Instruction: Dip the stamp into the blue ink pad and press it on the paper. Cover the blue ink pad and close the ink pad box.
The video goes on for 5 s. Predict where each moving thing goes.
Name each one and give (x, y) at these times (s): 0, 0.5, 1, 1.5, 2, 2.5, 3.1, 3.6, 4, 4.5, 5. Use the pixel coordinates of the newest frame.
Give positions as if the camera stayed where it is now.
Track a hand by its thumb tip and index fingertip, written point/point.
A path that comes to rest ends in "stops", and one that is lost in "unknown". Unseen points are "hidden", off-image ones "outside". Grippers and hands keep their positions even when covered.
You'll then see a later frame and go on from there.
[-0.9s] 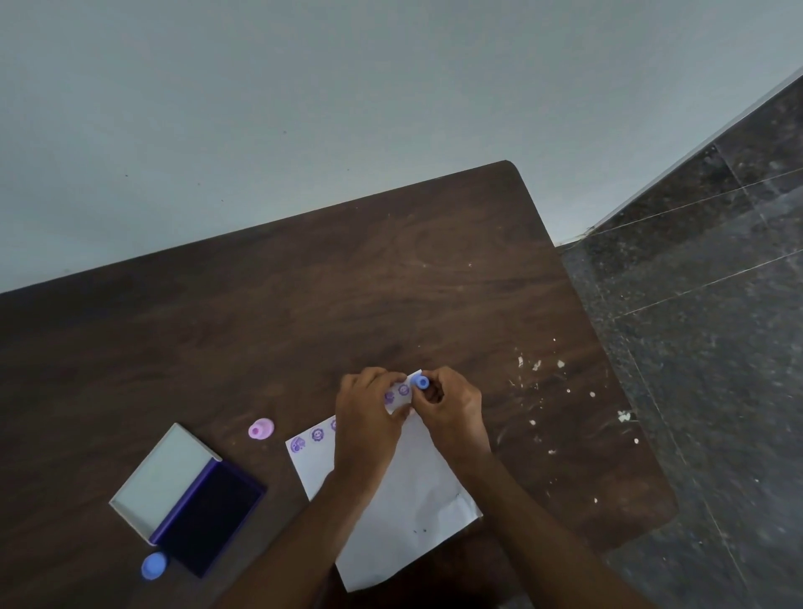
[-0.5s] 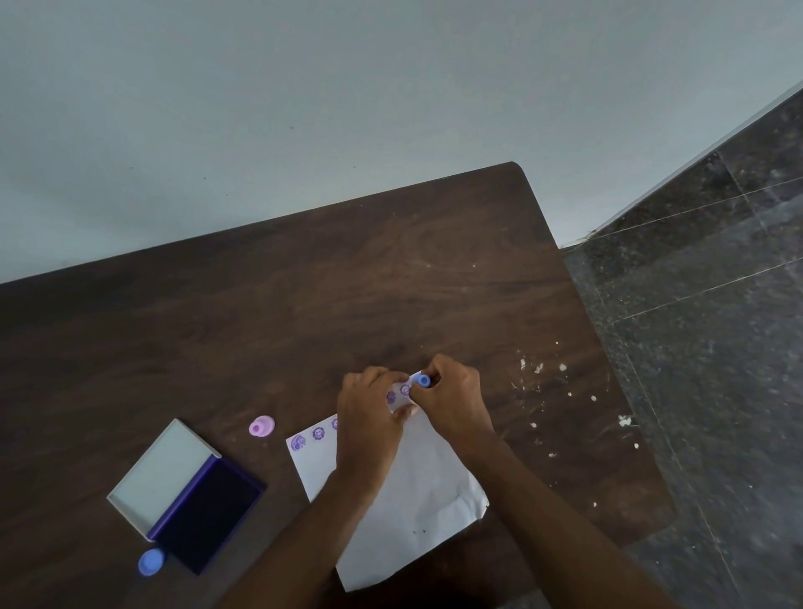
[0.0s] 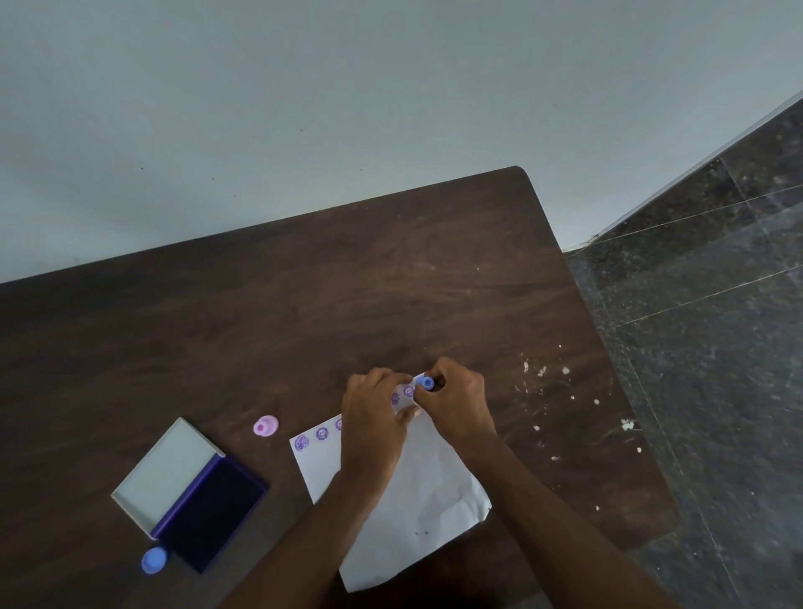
small blue stamp: (427, 383) (425, 383) (441, 398) (410, 394) (331, 424) (196, 507) (166, 517) (162, 522) (166, 519) (181, 514) (164, 537)
round blue stamp cap: (153, 560) (153, 560) (153, 560) (153, 560) (153, 560) (153, 560) (153, 560) (151, 562) (128, 569) (124, 565) (151, 545)
left hand: (424, 402)/(402, 378) (422, 405)/(403, 381) (424, 405)/(408, 381) (390, 443)/(366, 415) (300, 475)/(275, 458) (141, 584)/(132, 566) (137, 582)/(115, 562) (160, 574)/(134, 550) (135, 583)/(111, 562) (133, 584)/(104, 551) (150, 567)/(122, 526)
right hand: (411, 385)/(428, 384) (409, 387)/(424, 386) (429, 401)/(440, 405) (412, 402)/(412, 390) (337, 437)/(318, 435) (199, 522)/(177, 521) (157, 539)/(144, 533) (154, 544)/(138, 538) (161, 540)/(141, 538) (181, 529)/(161, 526) (161, 540)/(142, 542)

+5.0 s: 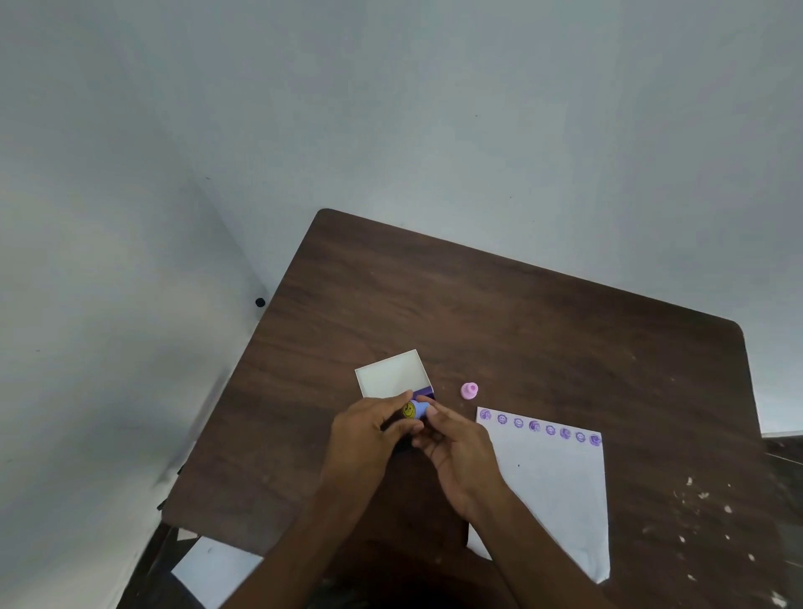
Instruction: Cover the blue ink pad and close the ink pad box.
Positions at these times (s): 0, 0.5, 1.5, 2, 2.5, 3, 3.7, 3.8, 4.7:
small blue stamp: (420, 409) (420, 408) (461, 363) (456, 370) stops
ink pad box with white lid: (394, 380) (394, 380) (394, 380) (394, 380) (398, 402) (400, 406) (404, 418) stops
left hand: (415, 420)/(403, 386) (415, 422)/(404, 396) (414, 390)/(409, 365) (385, 381)/(387, 364) (360, 405)/(358, 384) (349, 417)/(360, 389) (370, 429)/(373, 433) (372, 422)/(371, 433) (374, 426)/(365, 437)
right hand: (429, 408)/(415, 402) (429, 404)/(417, 403) (464, 361)/(467, 359) (451, 365)/(459, 365) (417, 394)/(420, 362) (438, 378)/(429, 373) (442, 410)/(439, 422) (436, 407)/(443, 418) (434, 408)/(442, 411)

